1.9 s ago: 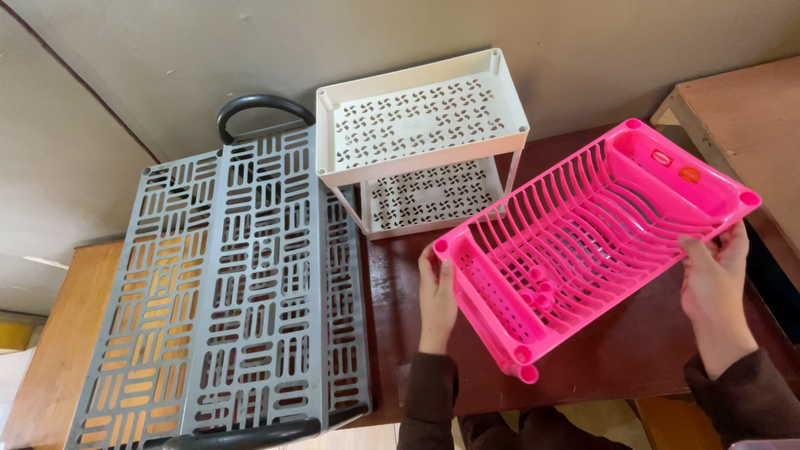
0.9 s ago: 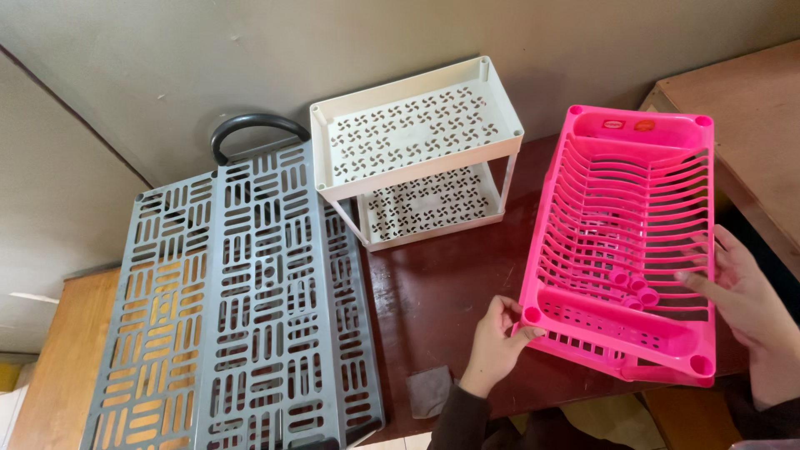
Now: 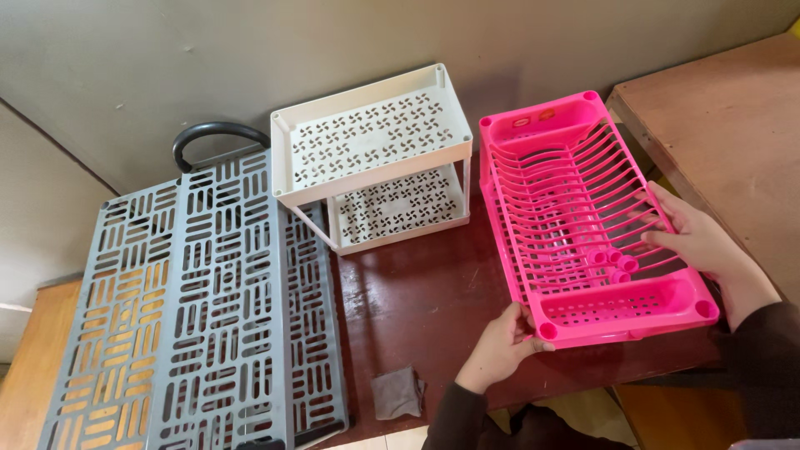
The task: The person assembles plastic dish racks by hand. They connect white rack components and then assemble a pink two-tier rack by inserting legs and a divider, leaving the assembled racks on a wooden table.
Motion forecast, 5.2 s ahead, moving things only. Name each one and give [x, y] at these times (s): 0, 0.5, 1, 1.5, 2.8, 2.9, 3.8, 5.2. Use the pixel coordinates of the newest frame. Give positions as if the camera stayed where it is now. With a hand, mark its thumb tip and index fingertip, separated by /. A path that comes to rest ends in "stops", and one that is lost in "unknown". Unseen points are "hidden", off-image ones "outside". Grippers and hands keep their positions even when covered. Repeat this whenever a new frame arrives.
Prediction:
pink slotted dish rack tray: [585, 215] [592, 213] [597, 207] [597, 204] [604, 199] [603, 199] [643, 215] [625, 233]
pink lattice base tray: [572, 240] [581, 236] [584, 230] [584, 230] [577, 230] [579, 230] [612, 245] [600, 249]
left hand: [551, 346]/[535, 324] [567, 340]/[554, 316] [576, 336]/[559, 318] [569, 327]/[573, 318] [620, 298]/[568, 251] [627, 301]/[578, 252] [551, 219]/[543, 211] [519, 291]/[507, 282]
right hand: [646, 238]/[643, 183] [647, 249]/[659, 205] [668, 269]/[681, 218] [677, 262]/[685, 218] [714, 244]/[723, 216] [723, 244]/[726, 215] [777, 242]/[759, 207] [748, 222]/[760, 171]

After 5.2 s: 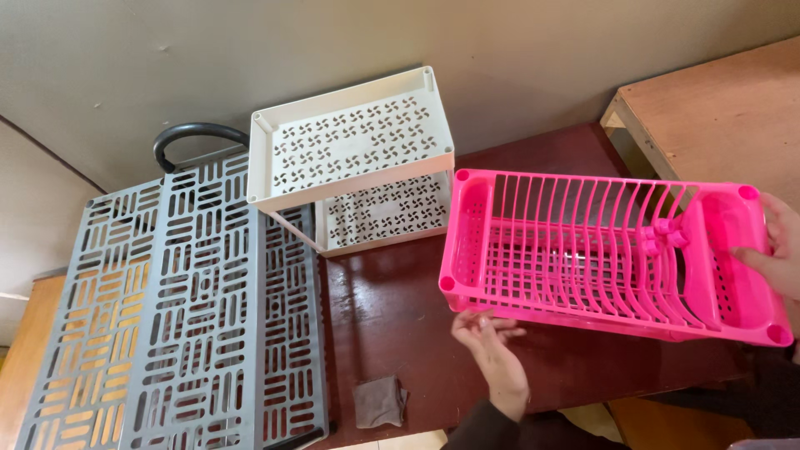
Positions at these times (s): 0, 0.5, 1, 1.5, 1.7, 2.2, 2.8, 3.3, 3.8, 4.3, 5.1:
pink slotted dish rack tray: [608, 254] [601, 253] [586, 237] [587, 240] [590, 239] [591, 236] [589, 238] [595, 234] stops
pink lattice base tray: [581, 269] [578, 269] [563, 258] stops
left hand: [484, 317]/[473, 305] [460, 287]/[456, 278] [441, 313]/[442, 289] [450, 318]/[449, 277] [439, 324]/[442, 268] [452, 224]/[427, 206] [458, 231]/[436, 202] [443, 222]/[431, 202] [440, 218]/[432, 199] [438, 220]/[432, 200] [433, 222]/[423, 200]
right hand: [735, 250]/[750, 197] [730, 282]/[745, 242] [719, 227]/[732, 198] [725, 234]/[730, 199] [727, 227]/[733, 189] [724, 226]/[732, 189] [726, 230]/[730, 191] [737, 226]/[748, 190] [735, 225]/[746, 187] stops

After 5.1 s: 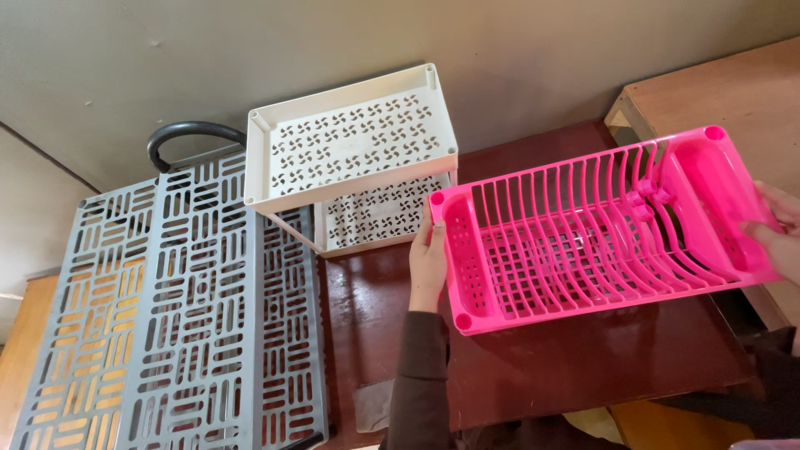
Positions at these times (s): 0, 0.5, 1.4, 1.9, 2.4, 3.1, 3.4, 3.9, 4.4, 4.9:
pink slotted dish rack tray: [600, 231] [601, 218] [450, 258] [427, 279] [419, 299] [403, 315] [417, 318] [432, 314] [440, 329] [431, 333]
pink lattice base tray: [575, 257] [580, 270] [580, 270] [580, 270] [591, 268] stops
left hand: [440, 222]/[429, 200] [444, 234]/[447, 216] [310, 339]/[316, 306] [290, 363]/[300, 332] [301, 395]/[300, 365] [342, 413]/[335, 380] [375, 419]/[357, 391] [365, 407]/[364, 384] [350, 378]/[339, 363] [374, 374]/[357, 354]
right hand: [746, 222]/[753, 184] [741, 215]/[755, 182] [624, 287]/[636, 249] [526, 344]/[527, 314] [541, 329]/[537, 314] [454, 344]/[461, 305] [431, 346]/[441, 307] [453, 333]/[460, 288] [463, 337]/[464, 293] [458, 340]/[461, 300]

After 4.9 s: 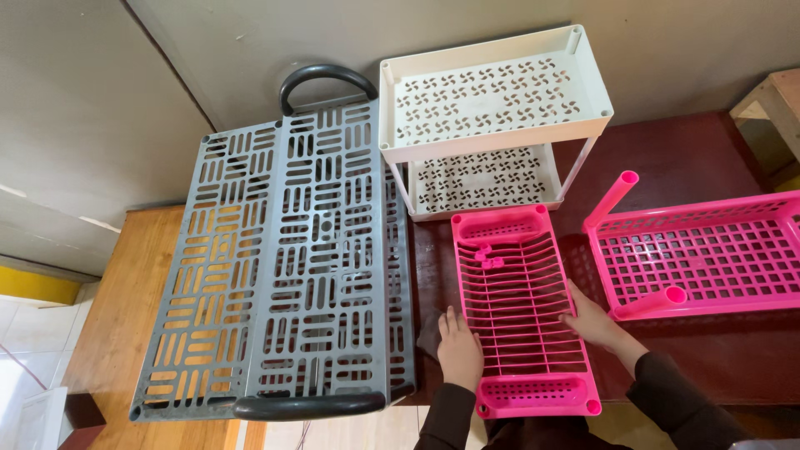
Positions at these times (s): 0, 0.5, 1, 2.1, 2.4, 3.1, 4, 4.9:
pink lattice base tray: [705, 259] [705, 259] [712, 269] [711, 279] stops
pink tube leg: [650, 304] [650, 304] [681, 310] [690, 316] [706, 318] [709, 316] [726, 315] [738, 307]
left hand: [475, 335]/[457, 314] [581, 332]/[552, 291] [671, 317]/[662, 297] [657, 324]/[647, 309] [664, 330]/[664, 306] [655, 329]/[653, 308] [656, 336]/[659, 311] [671, 305]/[656, 319]
right hand: [559, 315]/[563, 276] [658, 339]/[651, 322] [673, 329]/[665, 314] [652, 335]/[642, 324] [652, 336]/[642, 326] [648, 338]/[638, 327] stops

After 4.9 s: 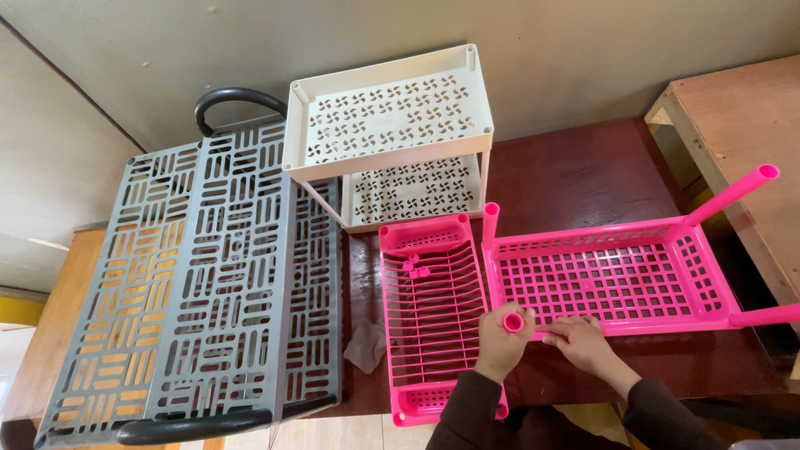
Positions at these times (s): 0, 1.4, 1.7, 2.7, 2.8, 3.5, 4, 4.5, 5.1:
pink tube leg: [512, 324] [454, 312] [458, 306] stops
pink tube leg: [490, 225] [490, 225] [490, 225] [489, 224] [488, 224] [488, 223] [482, 233] [444, 310] [446, 308]
left hand: [533, 313]/[521, 327] [451, 286]/[428, 260] [487, 252]/[458, 215] [492, 221]/[490, 207] [493, 222]/[491, 207] [495, 222]/[481, 214] [488, 230]/[487, 214] [443, 271]/[427, 261] [484, 312]/[475, 284]
right hand: [546, 339]/[542, 330] [540, 340]/[539, 329] [509, 331]/[514, 298] [489, 316]/[493, 282] [489, 315]/[492, 281] [488, 317]/[492, 282] [490, 318]/[493, 281] [488, 319]/[492, 284] [494, 321]/[495, 288]

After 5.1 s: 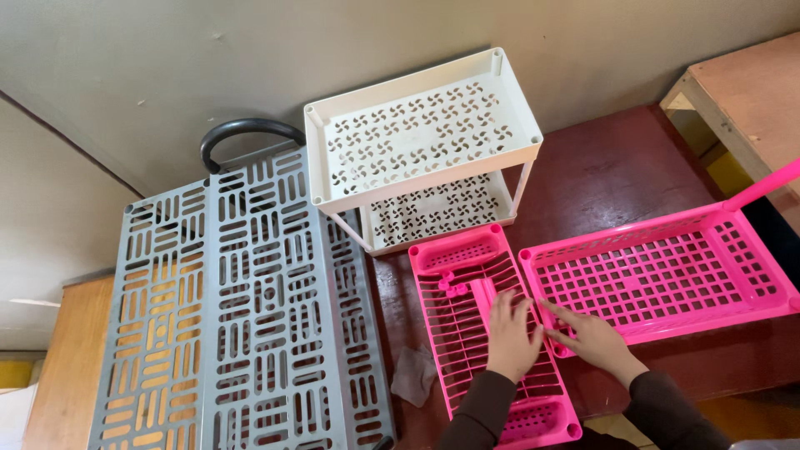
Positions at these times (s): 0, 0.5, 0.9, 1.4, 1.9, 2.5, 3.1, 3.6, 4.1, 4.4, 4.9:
pink tube leg: outside outside outside outside outside outside outside outside [607, 309] [549, 320] [520, 327]
left hand: [541, 327]/[527, 299] [607, 364]/[604, 328] [660, 355]/[650, 318] [661, 340]/[654, 326] [659, 337]/[656, 319] [660, 337]/[656, 319] [660, 337]/[657, 319] [664, 338]/[659, 317] [613, 314]/[593, 289] [546, 327]/[537, 309] [521, 362]/[508, 326]
right hand: [548, 334]/[543, 298] [633, 306]/[633, 295] [777, 311]/outside outside outside outside outside outside [617, 317]/[610, 291] [556, 332]/[554, 302] [523, 346]/[521, 297]

